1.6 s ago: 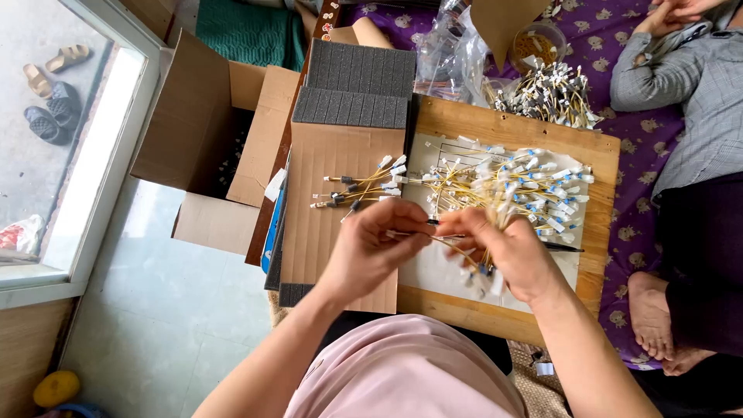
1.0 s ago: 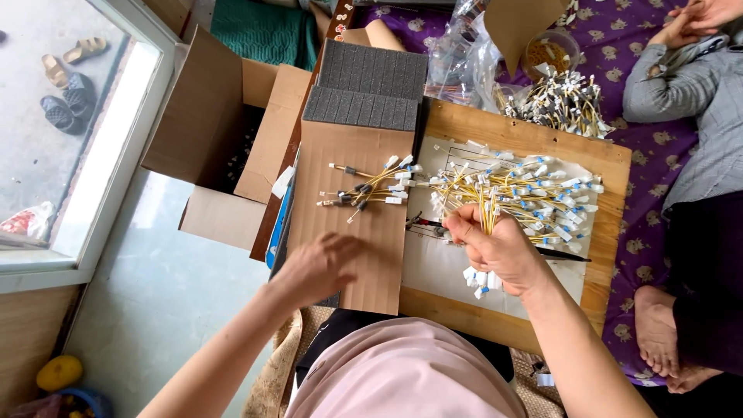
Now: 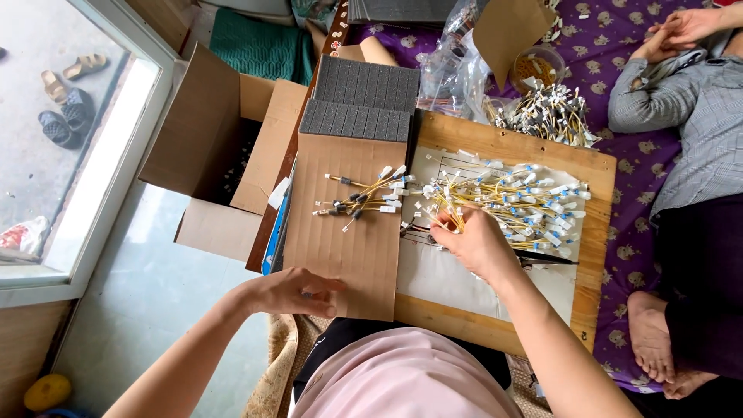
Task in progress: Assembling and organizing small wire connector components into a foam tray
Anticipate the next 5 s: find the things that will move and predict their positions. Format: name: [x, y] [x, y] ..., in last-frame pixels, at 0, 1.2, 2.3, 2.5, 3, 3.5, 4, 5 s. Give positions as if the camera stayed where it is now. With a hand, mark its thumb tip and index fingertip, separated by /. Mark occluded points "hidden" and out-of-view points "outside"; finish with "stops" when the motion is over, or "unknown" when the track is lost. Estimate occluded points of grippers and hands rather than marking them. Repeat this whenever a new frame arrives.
bunch of yellow wires with white connectors: [455, 218] [467, 223] [488, 224] [489, 226] [485, 235] stops
yellow wire with white connectors: [427, 231] [435, 234] [444, 232] [442, 234] [441, 240] [444, 244] [448, 242] [442, 235]
left hand: [343, 314]/[313, 316] [425, 244]/[419, 249] [398, 200]/[437, 221] [432, 241]/[429, 229] [405, 205]/[425, 209] [430, 238]/[424, 211] [437, 237]/[428, 206] [437, 251]/[428, 198]
right hand: [433, 233]/[437, 230] [437, 235]/[435, 226] [447, 240]/[449, 238] [448, 237]/[450, 234] [453, 246]/[451, 241] [448, 259]/[450, 256] [445, 255]/[447, 252] [438, 244]/[444, 242]

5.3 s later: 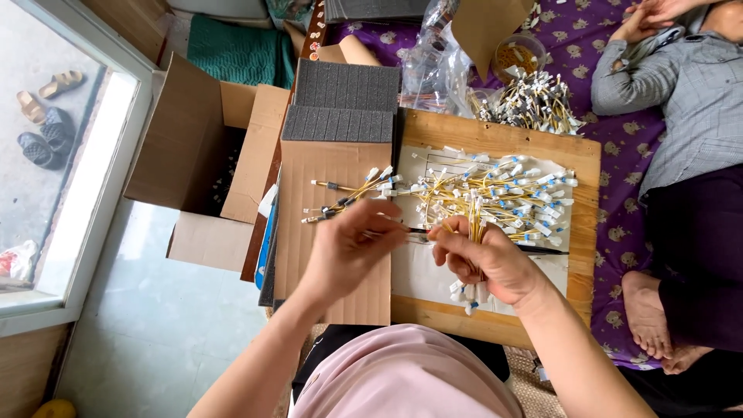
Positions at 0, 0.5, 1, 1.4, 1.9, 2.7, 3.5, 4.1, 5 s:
bunch of yellow wires with white connectors: [474, 242] [466, 239] [443, 230] [439, 222] [441, 218] [453, 218] [458, 224] [474, 238] [476, 247]
yellow wire with white connectors: [401, 236] [340, 181] stops
yellow wire with white connectors: hidden hidden [400, 235] [404, 230] [410, 233] [420, 234] [423, 234] [427, 243] [425, 255]
small grey foam piece: hidden hidden hidden hidden [387, 259] [416, 238] [418, 237] [419, 242] [417, 255]
left hand: [402, 238]/[400, 211] [334, 209]/[334, 191] [315, 319]/[322, 303] [320, 326]/[292, 344] [383, 263]/[370, 237] [412, 240]/[407, 243] [408, 236]/[434, 257] [408, 226]/[428, 238] [413, 265]/[409, 215]
right hand: [435, 234]/[433, 241] [440, 222]/[431, 226] [408, 236]/[408, 241] [413, 234]/[412, 228] [415, 237]/[418, 230] [426, 241]/[420, 226] [423, 234]/[427, 233] [433, 254]/[440, 253] [432, 264]/[431, 259]

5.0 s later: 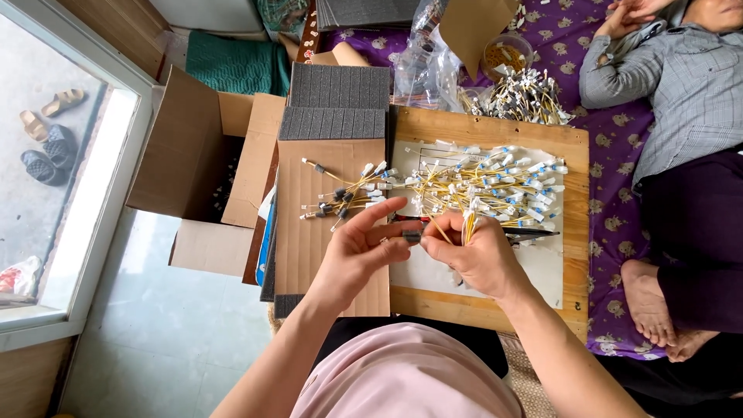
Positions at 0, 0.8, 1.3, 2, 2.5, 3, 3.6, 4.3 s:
bunch of yellow wires with white connectors: [468, 228] [475, 215] [428, 213] [436, 209] [441, 210] [437, 208] [438, 207] [450, 206]
yellow wire with white connectors: [419, 237] [353, 186] hidden hidden hidden hidden hidden hidden
yellow wire with white connectors: hidden hidden [396, 218] [408, 220] [409, 220] [410, 221] [415, 223] [420, 219]
small grey foam piece: hidden hidden hidden hidden [402, 240] [407, 230] [413, 228] [415, 221]
left hand: [407, 245]/[402, 200] [346, 193]/[348, 177] [305, 303]/[312, 285] [305, 329]/[280, 332] [398, 255]/[385, 228] [406, 236]/[403, 238] [412, 226]/[408, 236] [396, 225]/[425, 240]
right hand: [426, 246]/[425, 242] [454, 187]/[447, 185] [404, 220]/[404, 219] [414, 225]/[417, 226] [418, 224]/[417, 224] [416, 229]/[413, 221] [422, 231]/[414, 221] [424, 223]/[426, 221]

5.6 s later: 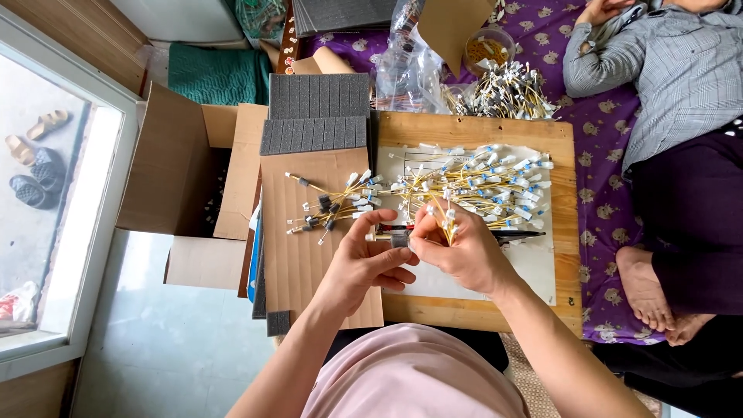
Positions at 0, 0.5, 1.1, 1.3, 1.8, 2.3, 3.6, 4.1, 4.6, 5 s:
bunch of yellow wires with white connectors: [447, 226] [431, 237] [437, 234] [442, 237] [469, 222] [448, 212] [436, 214] [423, 212] [428, 210] [430, 211]
yellow wire with white connectors: [406, 237] [402, 246] [401, 249] [409, 255] [326, 204] hidden hidden hidden hidden hidden
small grey foam piece: hidden hidden hidden hidden hidden hidden [389, 247] [396, 241] [399, 238] [401, 234]
left hand: [409, 253]/[396, 218] [370, 226]/[382, 217] [398, 264]/[398, 221] [393, 250]/[396, 234] [312, 222]/[308, 198] [286, 320]/[292, 297] [383, 254]/[378, 248] [390, 251]/[386, 251] [396, 244]/[390, 247] [398, 240]/[392, 247]
right hand: [409, 245]/[414, 249] [412, 252]/[414, 252] [401, 251]/[409, 256] [413, 226]/[396, 236] [451, 196]/[432, 198] [425, 200]/[417, 201] [405, 225]/[406, 219] [409, 235]/[410, 233] [412, 233]/[411, 227] [414, 233]/[412, 226]

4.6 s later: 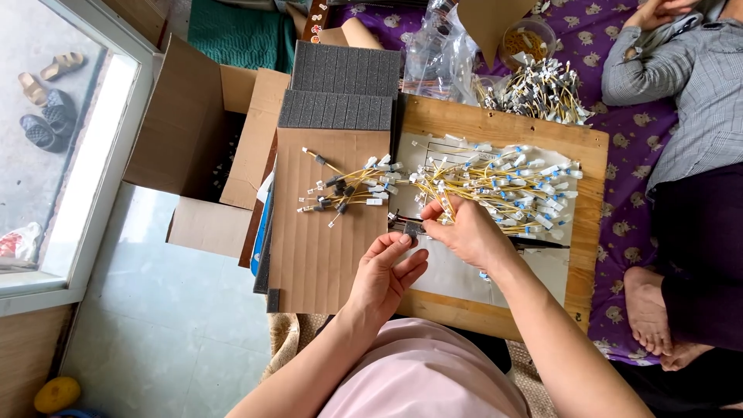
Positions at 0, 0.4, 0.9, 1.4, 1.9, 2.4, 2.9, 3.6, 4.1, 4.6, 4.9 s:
bunch of yellow wires with white connectors: [446, 207] [447, 207] [452, 209] [471, 220] [474, 232] [469, 229] [481, 244] [453, 244] [455, 208] [437, 214] [452, 222]
yellow wire with white connectors: [416, 223] [417, 223] [419, 224] [421, 229] [419, 234] [418, 240] [345, 186] [352, 163] stops
small grey foam piece: [273, 301] [273, 301] [273, 301] [273, 301] [273, 301] [273, 301] [273, 301] [273, 301] [273, 301] [273, 301] [291, 292]
left hand: [408, 238]/[401, 239] [410, 234]/[402, 240] [419, 217]/[412, 231] [378, 202]/[417, 213] [394, 217]/[408, 211] [408, 260]/[405, 200] [350, 188]/[356, 174] [439, 241]/[426, 239] [406, 199]/[408, 190] [384, 218]/[384, 212] [282, 285]/[288, 265]
right hand: [426, 228]/[426, 222] [427, 229]/[427, 221] [430, 232]/[426, 222] [429, 235]/[431, 234] [424, 247]/[422, 245] [426, 246]/[426, 244] [459, 207]/[440, 215] [434, 206]/[423, 225] [425, 198]/[404, 202] [419, 224]/[415, 215] [417, 236]/[419, 224]

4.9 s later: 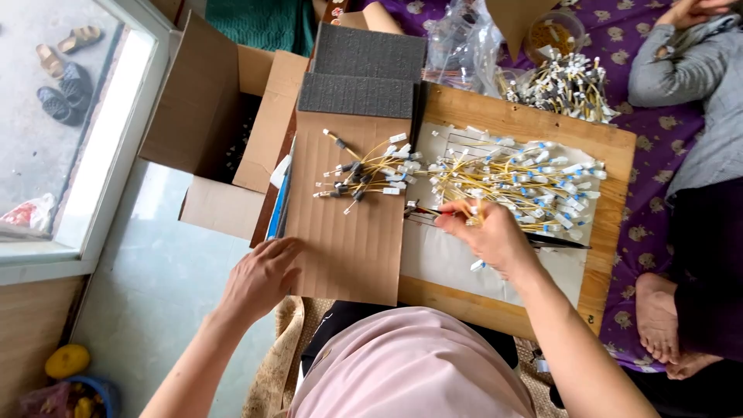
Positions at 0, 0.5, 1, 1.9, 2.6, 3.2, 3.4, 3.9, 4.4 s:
bunch of yellow wires with white connectors: [475, 215] [471, 210] [470, 208] [473, 210] [485, 207] [486, 224] [480, 223] [472, 220] [537, 209]
yellow wire with white connectors: [433, 211] [426, 212] [428, 210] [434, 211] [439, 201] [436, 214] [435, 214] [426, 220] [364, 155]
small grey foam piece: [311, 274] [345, 260] [379, 247] [430, 220] [433, 200] [428, 213] [427, 214] hidden hidden
left hand: [297, 269]/[303, 249] [291, 292]/[284, 294] [371, 258]/[366, 243] [427, 227]/[419, 231] [393, 191]/[436, 208] [402, 193]/[424, 191] [400, 200]/[415, 177] [428, 230]/[427, 198] [361, 143]/[359, 146]
right hand: [437, 227]/[439, 216] [437, 218]/[436, 209] [444, 222]/[438, 210] [445, 220]/[438, 208] [450, 220]/[449, 219] [445, 223]/[442, 216] [442, 224]/[441, 224] [431, 226]/[429, 229] [530, 183]/[505, 182]

